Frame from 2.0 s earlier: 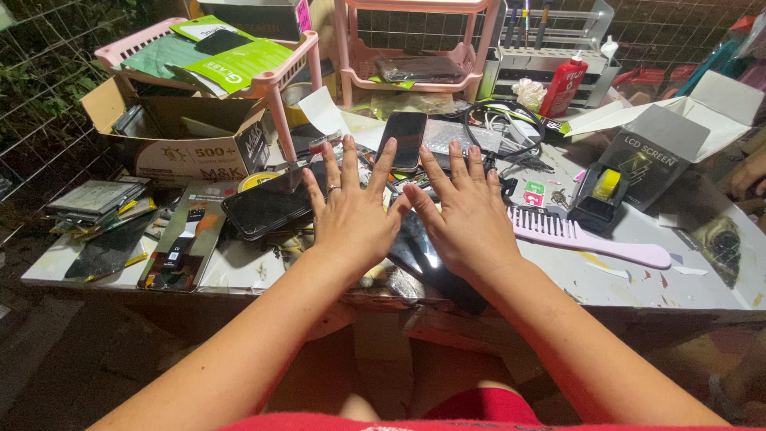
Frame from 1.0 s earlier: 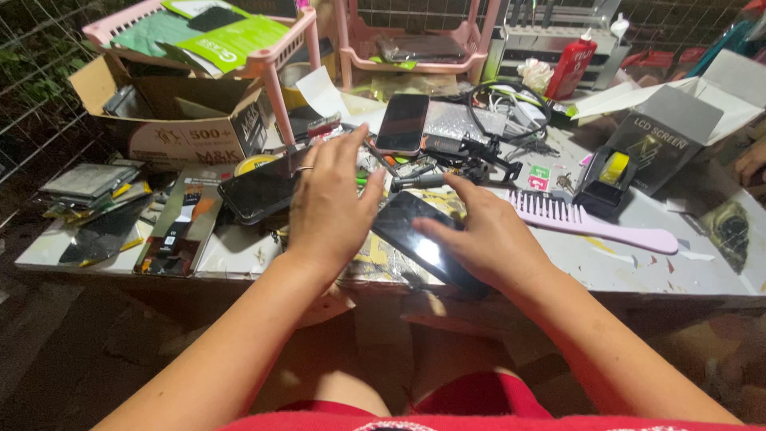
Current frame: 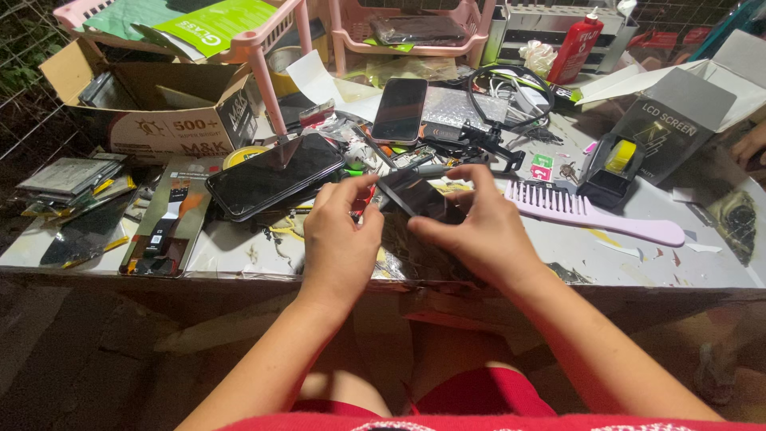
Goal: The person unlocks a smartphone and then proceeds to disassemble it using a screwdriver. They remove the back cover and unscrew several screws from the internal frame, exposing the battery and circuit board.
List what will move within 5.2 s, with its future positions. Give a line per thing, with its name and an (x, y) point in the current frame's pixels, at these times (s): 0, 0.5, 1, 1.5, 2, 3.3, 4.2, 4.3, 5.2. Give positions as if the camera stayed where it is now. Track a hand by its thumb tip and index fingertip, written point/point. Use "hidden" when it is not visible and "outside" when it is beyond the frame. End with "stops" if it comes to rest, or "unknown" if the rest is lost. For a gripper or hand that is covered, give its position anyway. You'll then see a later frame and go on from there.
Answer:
black smartphone with open back: (429, 206) (476, 172) (453, 168) (421, 190) (424, 196) (434, 201) (445, 201) stops
left hand: (371, 209)/(373, 183) (443, 194)/(430, 167) (475, 198)/(443, 171) (437, 212)/(418, 179) (452, 232)/(416, 184) (414, 197)/(423, 179) (401, 206)/(402, 180) (417, 227)/(415, 209) (457, 223)/(452, 202)
right hand: (418, 227)/(456, 177) (504, 132)/(457, 148) (457, 161)/(445, 169) (465, 170)/(452, 167) (469, 179)/(454, 176) (473, 201)/(435, 179) (496, 163)/(440, 164) stops

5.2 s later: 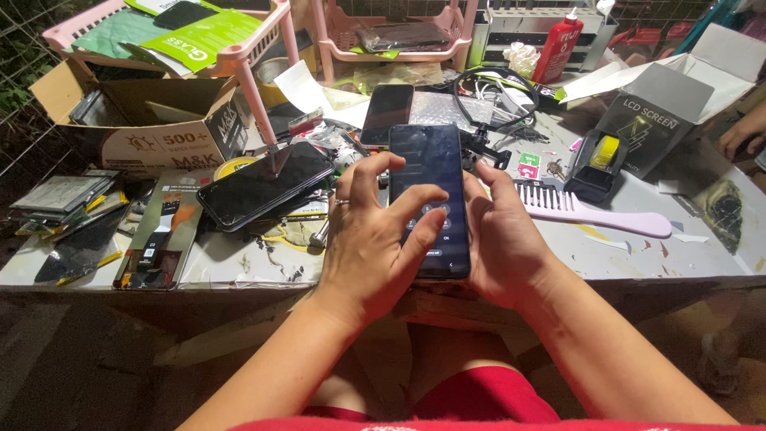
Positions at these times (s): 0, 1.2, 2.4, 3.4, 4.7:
left hand: (441, 220)/(437, 200) (408, 239)/(404, 224) (406, 214)/(405, 199) (412, 243)/(409, 231) (384, 223)/(380, 199)
right hand: (479, 161)/(422, 164) (453, 248)/(420, 166) (440, 224)/(414, 167) (442, 226)/(410, 167) (452, 191)/(416, 179)

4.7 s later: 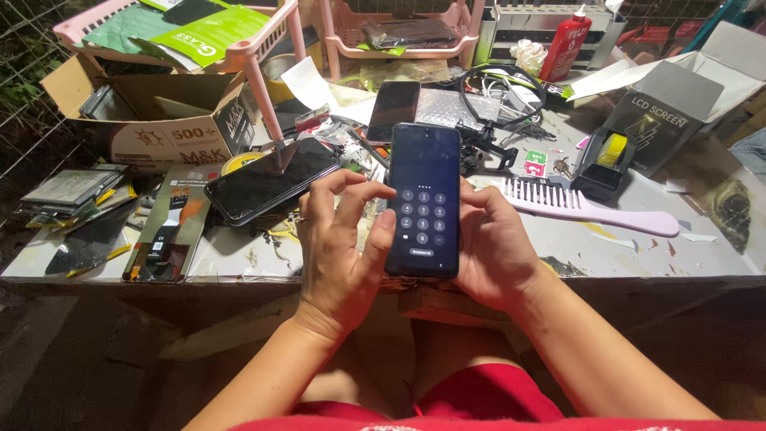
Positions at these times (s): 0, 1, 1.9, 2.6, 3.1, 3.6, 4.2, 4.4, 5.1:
black smartphone with open back: (424, 200) (425, 203) (424, 205) (425, 203) (424, 205) (429, 200) (442, 201) (441, 200) (453, 191)
bubble wrap sheet: (455, 107) (455, 107) (455, 107) (455, 107) (455, 107) (455, 107) (458, 109) (437, 87) (412, 79)
left hand: (392, 219)/(387, 195) (401, 184)/(390, 155) (399, 192)/(398, 172) (399, 188)/(400, 169) (400, 190)/(399, 172) (370, 110)/(368, 98) (435, 112)/(433, 109) (418, 72)/(416, 70) (373, 10)/(375, 10)
right hand: (460, 188)/(423, 176) (464, 182)/(416, 182) (460, 182)/(415, 184) (461, 179)/(411, 189) (461, 179)/(412, 187) (467, 180)/(417, 181) (477, 185)/(425, 182) (476, 185)/(422, 183) (493, 184)/(431, 182)

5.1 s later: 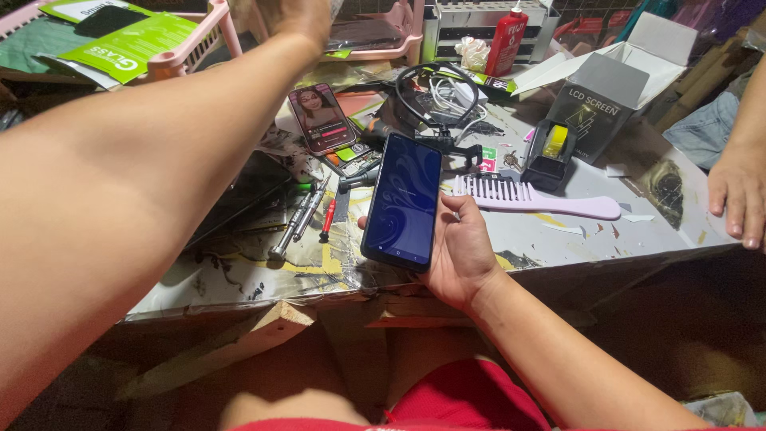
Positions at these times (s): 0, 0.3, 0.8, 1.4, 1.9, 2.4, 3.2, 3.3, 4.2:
black smartphone with open back: (402, 201) (450, 161) (512, 99) (441, 141) (426, 145) (424, 149) (420, 151) (422, 152) (390, 211)
bubble wrap sheet: (349, 93) (325, 91) (406, 231) (342, 269) stops
left hand: (307, 23)/(310, 23) (288, 99)/(285, 91) (395, 266)/(401, 256) (436, 257)/(436, 218) (437, 256)/(433, 218) (425, 237)/(406, 186) (396, 218)/(375, 172) (378, 207)/(360, 168) (292, 238)/(282, 225)
right hand: (439, 190)/(380, 194) (487, 164)/(425, 153) (568, 81)/(486, 87) (496, 120)/(416, 124) (480, 123)/(400, 124) (477, 125)/(416, 126) (473, 129)/(398, 136) (474, 130)/(394, 144) (402, 239)/(406, 165)

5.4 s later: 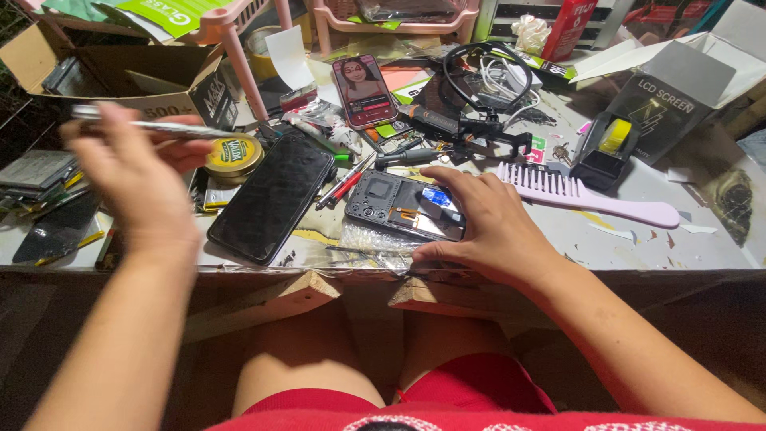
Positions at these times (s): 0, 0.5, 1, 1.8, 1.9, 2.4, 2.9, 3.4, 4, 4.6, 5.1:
black smartphone with open back: (413, 208) (402, 210) (402, 210) (402, 210) (402, 210) (402, 210) (402, 210) (402, 210) (440, 200) stops
black smartphone with dark screen: (272, 196) (273, 210) (260, 207) (436, 109) (433, 112) (429, 110) (428, 112) (438, 109) stops
silver precision screwdriver: (162, 125) (151, 148) (95, 123) (173, 161) (182, 162) (187, 161) (186, 158) (293, 116) (448, 140) (462, 146) (460, 147)
left hand: (108, 107)/(126, 115) (150, 122)/(157, 133) (98, 118)/(75, 106) (191, 160)/(167, 149) (199, 160)/(175, 147) (204, 159)/(181, 148) (203, 158)/(181, 146) (306, 112)/(292, 107) (454, 136)/(442, 132) (465, 145)/(453, 138) (466, 145)/(454, 139)
right hand: (418, 264)/(429, 175) (330, 226)/(231, 179) (311, 217)/(235, 171) (445, 139)/(434, 85) (442, 142)/(430, 87) (434, 142)/(426, 90) (430, 139)/(420, 83) (449, 123)/(456, 91) (481, 252)/(507, 181) (483, 251)/(506, 203) (484, 250)/(495, 209)

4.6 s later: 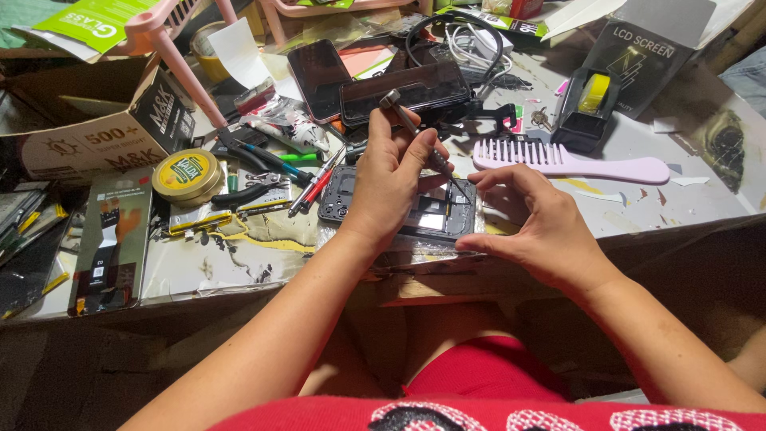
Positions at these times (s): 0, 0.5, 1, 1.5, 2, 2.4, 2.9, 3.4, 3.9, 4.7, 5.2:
silver precision screwdriver: (424, 136) (422, 137) (418, 136) (423, 137) (478, 138) (487, 141) (477, 162) (476, 162) stops
left hand: (429, 133)/(416, 127) (430, 133)/(417, 127) (425, 128)/(410, 123) (434, 136)/(420, 126) (483, 159)/(473, 121) (489, 137)/(513, 90) (483, 146)/(502, 136) (492, 132)/(514, 134) (511, 118)/(536, 107) (492, 135)/(494, 129) (458, 138)/(457, 131)
right hand: (463, 245)/(482, 190) (464, 245)/(471, 198) (467, 244)/(473, 196) (466, 245)/(474, 197) (471, 242)/(477, 195) (465, 243)/(500, 183) (471, 241)/(514, 186) (468, 243)/(518, 190) (466, 245)/(520, 188) (467, 244)/(525, 192) (470, 244)/(500, 191)

